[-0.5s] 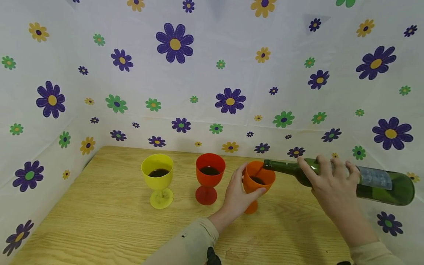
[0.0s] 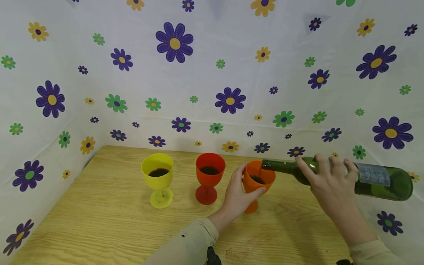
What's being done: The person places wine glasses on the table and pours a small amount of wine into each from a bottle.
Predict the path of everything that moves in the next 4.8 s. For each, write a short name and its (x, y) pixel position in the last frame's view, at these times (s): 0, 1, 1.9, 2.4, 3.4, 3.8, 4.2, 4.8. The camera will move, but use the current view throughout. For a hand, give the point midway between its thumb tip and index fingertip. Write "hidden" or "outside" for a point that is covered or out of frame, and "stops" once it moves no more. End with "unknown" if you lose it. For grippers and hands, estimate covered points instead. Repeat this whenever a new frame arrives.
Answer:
green glass wine bottle: (346, 179) (345, 177) (329, 192) (319, 194) (314, 199) (319, 202) (323, 206) (335, 211)
right hand: (305, 167) (304, 167) (291, 180) (286, 178) (286, 181) (290, 183) (293, 186) (306, 189)

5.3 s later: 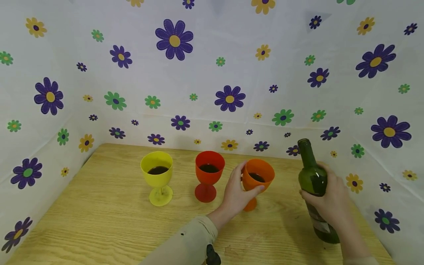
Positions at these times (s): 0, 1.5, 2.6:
green glass wine bottle: (320, 197) (313, 163) (312, 164)
left hand: (255, 171) (256, 171) (245, 180)
right hand: (308, 175) (316, 150) (314, 157)

